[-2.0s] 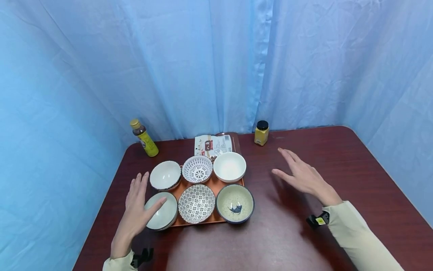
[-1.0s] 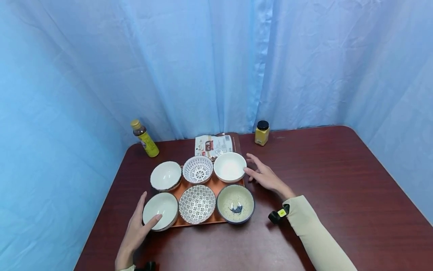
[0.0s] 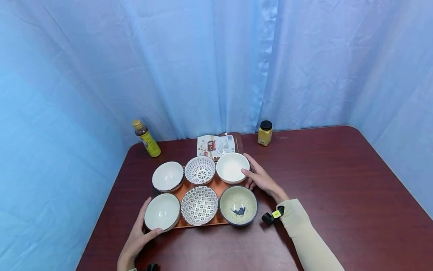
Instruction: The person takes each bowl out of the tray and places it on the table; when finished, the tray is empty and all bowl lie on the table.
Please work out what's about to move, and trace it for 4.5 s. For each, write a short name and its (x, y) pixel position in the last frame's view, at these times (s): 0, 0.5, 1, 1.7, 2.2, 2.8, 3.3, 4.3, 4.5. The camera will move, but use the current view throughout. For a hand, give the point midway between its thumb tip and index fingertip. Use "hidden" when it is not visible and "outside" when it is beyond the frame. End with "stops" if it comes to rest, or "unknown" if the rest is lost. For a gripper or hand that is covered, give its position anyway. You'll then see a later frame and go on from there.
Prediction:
plain white bowl: (233, 168) (233, 168) (233, 166) (252, 159) (259, 159) stops
right hand: (246, 160) (247, 160) (248, 160) (267, 154) (274, 155) (274, 156) (276, 153) (272, 161) (264, 172)

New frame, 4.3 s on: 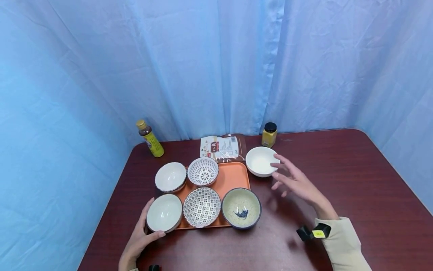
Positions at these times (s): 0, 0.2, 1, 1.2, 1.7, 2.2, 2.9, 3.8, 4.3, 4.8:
beige bowl with blue rim and motif: (242, 209) (242, 209) (242, 209) (241, 208) (241, 208) (241, 208) (246, 190) (263, 162) (280, 156) (296, 153)
right hand: (276, 164) (267, 175) (251, 194) (251, 195) (250, 194) (250, 194) (257, 179) (276, 153) (293, 149) (309, 148)

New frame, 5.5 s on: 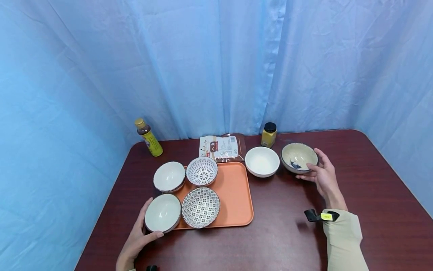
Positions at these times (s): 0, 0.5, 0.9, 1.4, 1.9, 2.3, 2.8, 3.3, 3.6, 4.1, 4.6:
right hand: (313, 155) (312, 156) (311, 156) (318, 154) (316, 145) (285, 147) (253, 155) (233, 164) (223, 166) (216, 165) (213, 165)

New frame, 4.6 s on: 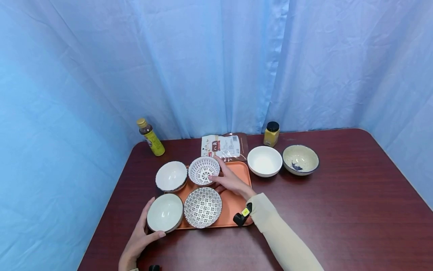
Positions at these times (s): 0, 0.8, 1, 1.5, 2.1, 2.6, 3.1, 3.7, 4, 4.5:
white bowl with purple radial pattern: (204, 172) (208, 170) (211, 167) (223, 163) (236, 159) (260, 152) (283, 147) (311, 144) (323, 146) (343, 150)
right hand: (215, 165) (221, 163) (225, 161) (237, 158) (251, 155) (275, 149) (299, 145) (327, 143) (339, 144) (359, 151)

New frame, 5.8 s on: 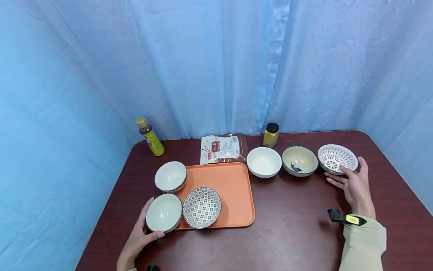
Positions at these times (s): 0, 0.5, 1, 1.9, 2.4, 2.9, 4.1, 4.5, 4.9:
black-and-white lattice-patterned bowl: (202, 208) (202, 208) (202, 208) (202, 208) (202, 208) (202, 208) (211, 201) (231, 195) (250, 197)
right hand: (352, 160) (371, 161) (367, 148) (251, 166) (223, 189) (215, 196) (223, 191) (244, 187) (263, 188)

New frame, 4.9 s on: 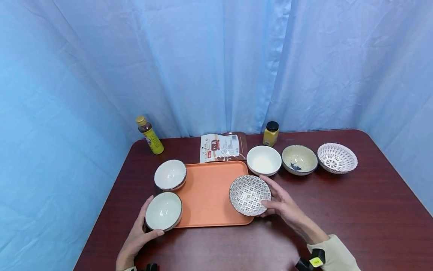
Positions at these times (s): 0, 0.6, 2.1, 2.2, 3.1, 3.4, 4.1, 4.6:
black-and-white lattice-patterned bowl: (250, 196) (267, 195) (273, 194) stops
right hand: (263, 187) (280, 187) (296, 180) (301, 176) (255, 161) (230, 165) (199, 166) (188, 168)

